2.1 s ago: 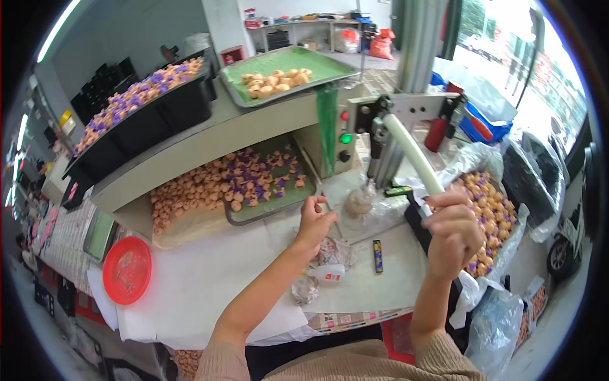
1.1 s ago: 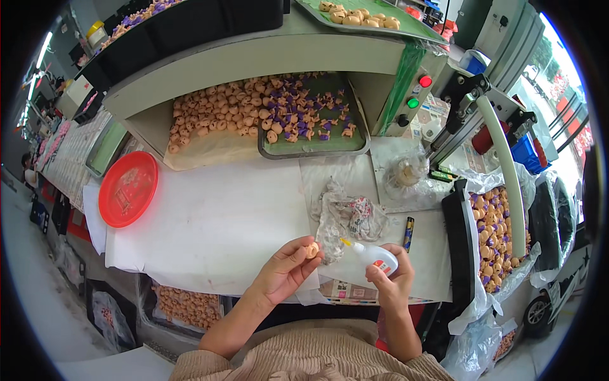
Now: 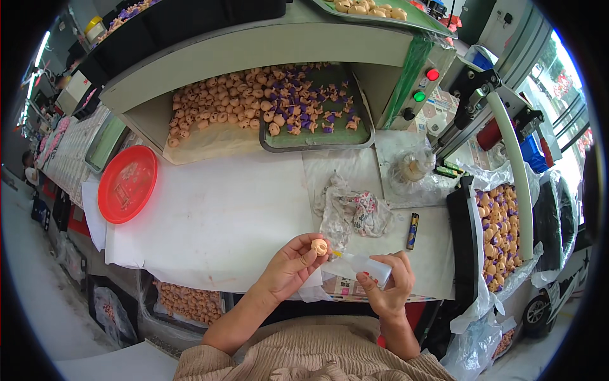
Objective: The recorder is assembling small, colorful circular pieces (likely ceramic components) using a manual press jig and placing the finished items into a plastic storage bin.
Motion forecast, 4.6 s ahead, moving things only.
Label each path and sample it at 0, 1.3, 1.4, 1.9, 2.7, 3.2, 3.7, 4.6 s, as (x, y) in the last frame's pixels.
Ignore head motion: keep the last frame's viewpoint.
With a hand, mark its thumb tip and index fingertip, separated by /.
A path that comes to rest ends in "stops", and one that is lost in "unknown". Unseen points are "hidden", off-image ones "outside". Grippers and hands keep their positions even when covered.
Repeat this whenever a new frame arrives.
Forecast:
white glue bottle with yellow tip: (369, 270) (372, 270) (377, 269) (361, 241) (348, 252) (342, 256) (349, 244) (351, 229)
peach doll head: (319, 247) (323, 246) (322, 246) (296, 246) (267, 233) (274, 233) (275, 229) (259, 233)
left hand: (314, 252)/(321, 236) (320, 256)/(323, 236) (320, 256)/(322, 236) (289, 254)/(294, 236) (261, 241)/(265, 223) (268, 238)/(274, 222) (268, 233)/(277, 219) (246, 234)/(262, 223)
right hand: (356, 275)/(375, 259) (361, 274)/(377, 260) (366, 273)/(381, 259) (357, 247)/(367, 232) (323, 259)/(332, 237) (314, 258)/(326, 239) (327, 244)/(342, 228) (319, 124)/(322, 116)

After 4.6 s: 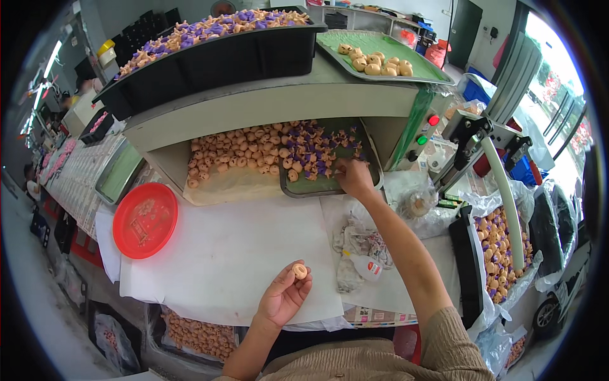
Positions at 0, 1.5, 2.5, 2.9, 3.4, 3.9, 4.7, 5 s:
peach doll head: (300, 271) (356, 277) (359, 255) (377, 241) (433, 196) (442, 203) hidden hidden
purple doll body: hidden (370, 274) (358, 244) (373, 231) (432, 187) (441, 198) hidden hidden
left hand: (290, 273)/(301, 263) (352, 278)/(356, 270) (354, 256)/(357, 245) (374, 242)/(376, 230) (435, 200)/(431, 193) (438, 205)/(435, 194) (328, 158)/(326, 147) (275, 123)/(262, 115)
right hand: (337, 174)/(338, 166) (373, 278)/(374, 267) (440, 210)/(436, 203) (504, 229)/(506, 219) (480, 248)/(480, 240) (512, 176)/(521, 164) (507, 259)/(509, 238) (437, 273)/(439, 258)

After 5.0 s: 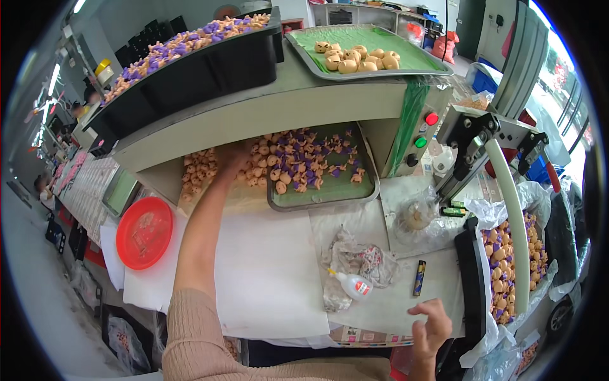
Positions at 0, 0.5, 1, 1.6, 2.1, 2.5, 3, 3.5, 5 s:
white glue bottle with yellow tip: (355, 286) (355, 286) (355, 286) (355, 286) (355, 286) (358, 289) (359, 291) (364, 302) (365, 325)
peach doll head: hidden hidden hidden hidden hidden hidden (251, 295) (263, 287) (319, 312)
peach doll head: hidden hidden hidden hidden hidden hidden (252, 317) hidden (307, 318)
left hand: (255, 140)/(243, 131) (250, 136)/(240, 128) (236, 148)/(230, 138) (209, 154)/(211, 152) (292, 305)/(292, 296) (280, 312)/(270, 301) (245, 286)/(260, 289) (274, 291)/(269, 281) (313, 318)/(322, 301)
right hand: (416, 322)/(422, 304) (385, 297)/(386, 286) (378, 333)/(375, 325) (369, 369)/(368, 367) (372, 368)/(371, 367) (361, 328)/(368, 316) (340, 318)/(352, 300) (340, 323)/(354, 306) (341, 337)/(360, 322)

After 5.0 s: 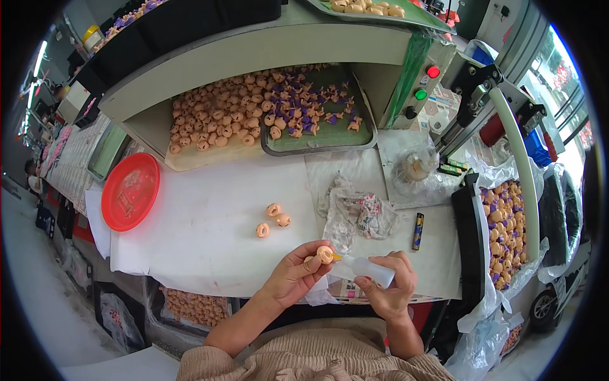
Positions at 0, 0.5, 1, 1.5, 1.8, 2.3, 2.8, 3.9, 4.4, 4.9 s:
white press lever: (523, 170) (523, 170) (523, 170) (523, 170) (523, 170) (523, 170) (523, 170) (523, 170) (523, 170) (556, 134)
white glue bottle with yellow tip: (372, 271) (378, 277) (374, 278) (379, 276) (384, 262) (366, 226) (363, 235) stops
peach doll head: (324, 254) (328, 255) (329, 255) (330, 254) (321, 256) (273, 258) (273, 291) (324, 263) (320, 264) (320, 243)
purple doll body: hidden hidden hidden hidden hidden hidden hidden (338, 256) (335, 257) (322, 231)
peach doll head: (310, 262) (311, 261) (312, 261) (313, 260) (305, 262) (268, 275) (266, 307) (307, 268) (303, 270) (308, 258)
left hand: (317, 261)/(326, 242) (322, 263)/(327, 244) (324, 265)/(327, 244) (324, 265)/(328, 243) (315, 267)/(319, 243) (260, 263)/(274, 246) (258, 292)/(275, 276) (318, 273)/(323, 252) (314, 271)/(319, 252) (304, 239)/(318, 228)
right hand: (353, 280)/(374, 261) (362, 283)/(382, 266) (360, 284)/(379, 266) (366, 282)/(385, 265) (370, 268)/(388, 254) (347, 231)/(352, 219) (311, 133)/(311, 126) (335, 266)/(337, 252) (331, 263)/(334, 254) (533, 128)/(537, 106)

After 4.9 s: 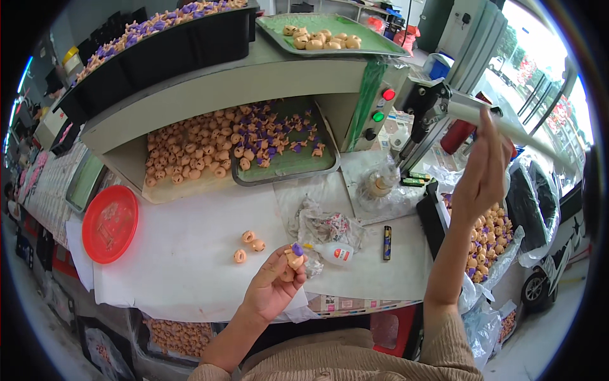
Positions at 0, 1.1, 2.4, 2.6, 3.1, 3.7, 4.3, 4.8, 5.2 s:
white press lever: (509, 131) (426, 49) (446, 23) (499, 154) (480, 169) stops
white glue bottle with yellow tip: (335, 252) (335, 252) (335, 252) (335, 252) (341, 254) (355, 271) (358, 278) (359, 277) (362, 280)
peach doll head: (295, 260) (329, 233) (401, 184) hidden hidden hidden hidden hidden hidden
purple doll body: (296, 250) (324, 220) (396, 177) hidden hidden hidden hidden hidden hidden
peach doll head: (286, 274) (319, 249) hidden hidden (321, 249) (304, 277) (310, 272) stops
left hand: (281, 258)/(292, 248) (323, 233)/(330, 222) (399, 188)/(396, 175) (386, 190)/(385, 173) (321, 249)/(327, 236) (302, 280)/(307, 262) (307, 277)/(309, 263) (308, 277)/(311, 263) (311, 280)/(310, 264)
right hand: (475, 135)/(478, 115) (478, 209)/(480, 195) (482, 50)/(481, 39) (550, 182)/(529, 167) (353, 261)/(358, 243) (347, 282)/(356, 264) (344, 287)/(360, 270) (347, 283)/(360, 268) (349, 286)/(363, 272)

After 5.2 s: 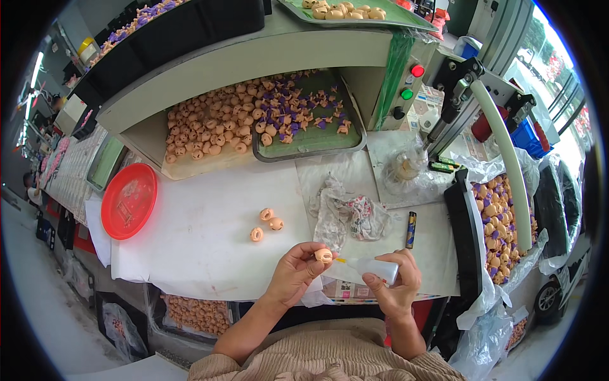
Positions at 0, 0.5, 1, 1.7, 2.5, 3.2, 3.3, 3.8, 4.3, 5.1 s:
white press lever: (512, 160) (512, 160) (512, 160) (512, 160) (512, 160) (512, 160) (512, 160) (512, 160) (458, 14) (450, 15)
white glue bottle with yellow tip: (377, 271) (373, 271) (378, 269) (359, 243) (354, 238) stops
purple doll body: hidden hidden hidden hidden hidden hidden hidden hidden (422, 156) (518, 204)
peach doll head: (324, 256) (325, 255) (326, 254) (274, 255) (259, 271) (301, 265) (303, 268) (305, 257) (328, 254) (366, 192)
purple doll body: hidden hidden hidden hidden (318, 126) (313, 264) (315, 267) (313, 249) (329, 241) (362, 177)
right hand: (361, 275)/(378, 261) (359, 276)/(376, 262) (366, 273)/(382, 260) (355, 246)/(363, 236) (322, 137)/(326, 127) (316, 270)/(308, 256) (319, 272)/(309, 259) (349, 245)/(343, 228) (502, 34)/(495, 23) (501, 206)/(508, 196)

